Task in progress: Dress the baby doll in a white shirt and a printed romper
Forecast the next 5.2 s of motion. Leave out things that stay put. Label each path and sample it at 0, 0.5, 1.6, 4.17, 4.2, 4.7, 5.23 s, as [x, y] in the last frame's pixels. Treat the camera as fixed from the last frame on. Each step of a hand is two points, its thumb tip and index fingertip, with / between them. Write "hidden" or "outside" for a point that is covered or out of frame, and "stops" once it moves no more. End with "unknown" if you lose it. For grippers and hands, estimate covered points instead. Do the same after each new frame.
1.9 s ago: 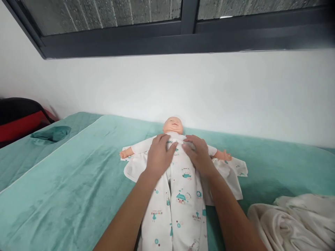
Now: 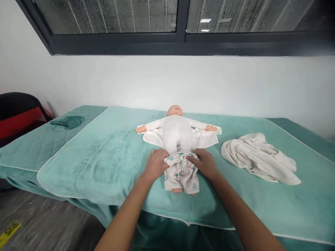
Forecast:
baby doll: [176, 131] [176, 131] [176, 131] [146, 121] [142, 120] [128, 120] [128, 120]
white baby pants with teal print: [181, 172] [183, 173] [188, 185] [131, 157] [131, 157] [131, 157] [144, 158]
white baby top with teal print: [200, 137] [200, 137] [200, 137] [200, 137] [200, 137] [200, 137] [183, 140]
left hand: [172, 161]/[168, 161] [179, 204]/[177, 163] [178, 189]/[182, 174] [138, 118]/[141, 120] [134, 119]/[137, 120] [115, 127]/[113, 121] [152, 149]/[152, 148]
right hand: [187, 157]/[196, 160] [190, 203]/[195, 159] [197, 188]/[201, 185] [143, 100]/[146, 105] [143, 100]/[146, 105] [155, 110]/[159, 117] [164, 132]/[169, 132]

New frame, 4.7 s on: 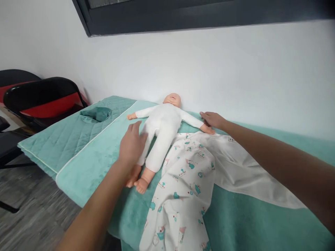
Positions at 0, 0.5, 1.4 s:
white baby pants with teal print: [181, 195] [199, 216] hidden
white baby top with teal print: [243, 171] [261, 182] outside
left hand: [148, 134]/[145, 124] [204, 190]/[204, 186] unknown
right hand: [200, 113]/[202, 122] [233, 165]/[238, 163] outside

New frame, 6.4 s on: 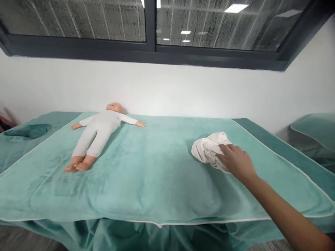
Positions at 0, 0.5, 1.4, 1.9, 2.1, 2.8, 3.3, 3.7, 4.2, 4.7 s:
white long-sleeved baby shirt: [209, 149] [216, 141] [150, 185] [142, 196] [140, 201] [152, 191] [159, 165] [170, 156] [165, 153] [163, 150]
right hand: [220, 153]/[219, 148] [225, 123]/[225, 127] [205, 155]/[207, 150] [151, 170]/[153, 162] [142, 176]/[145, 168] [172, 158]/[163, 155] [205, 145]/[196, 143] unknown

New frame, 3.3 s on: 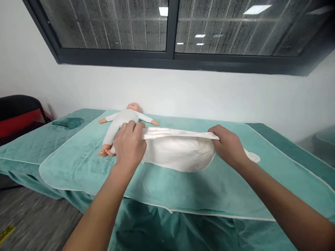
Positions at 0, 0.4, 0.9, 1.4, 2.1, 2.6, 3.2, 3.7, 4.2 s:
white long-sleeved baby shirt: [178, 150] [183, 149] [178, 149] [176, 146] [175, 144] [173, 143] [176, 142] [177, 143] [178, 143]
left hand: [135, 135]/[142, 129] [150, 128]/[151, 124] [164, 136]/[167, 132] [167, 134]/[165, 131] [140, 140]/[139, 139] [142, 135]/[142, 132] [161, 150]/[158, 156] stops

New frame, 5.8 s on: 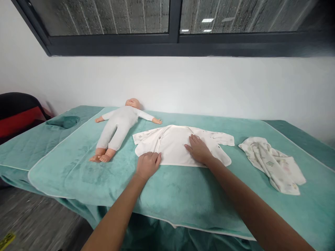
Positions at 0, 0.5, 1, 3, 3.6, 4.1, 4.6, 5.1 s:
baby doll: [122, 121] [122, 121] [122, 121] [122, 121] [122, 121] [121, 120] [131, 120] [186, 137]
left hand: [160, 155]/[156, 162] [159, 156]/[155, 163] [159, 157]/[156, 164] [137, 233]/[138, 249] [138, 222]/[144, 216] [109, 153]/[106, 151] [121, 157]/[116, 157] [191, 203]/[185, 195]
right hand: [186, 146]/[188, 138] [203, 172]/[197, 162] [208, 171]/[207, 173] [190, 180]/[187, 172] [199, 170]/[194, 169] [136, 107]/[140, 108] [133, 101]/[133, 107] [188, 116]/[182, 118]

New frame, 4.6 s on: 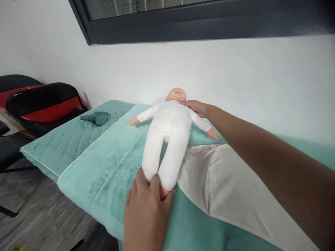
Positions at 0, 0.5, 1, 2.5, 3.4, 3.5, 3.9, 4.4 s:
baby doll: [171, 125] [273, 178] [260, 175] [270, 183] [260, 177] [255, 176] [281, 192] [288, 194]
white long-sleeved baby shirt: [230, 188] [230, 188] [230, 188] [219, 182] [220, 182] [219, 183] [281, 212] [254, 187]
left hand: [166, 190]/[158, 188] outside unknown
right hand: [179, 102]/[176, 109] [301, 147]/[272, 143] [271, 138]/[268, 127] [228, 154]/[224, 152] [292, 171]/[294, 155] [290, 172]/[291, 155] [287, 176]/[280, 158] unknown

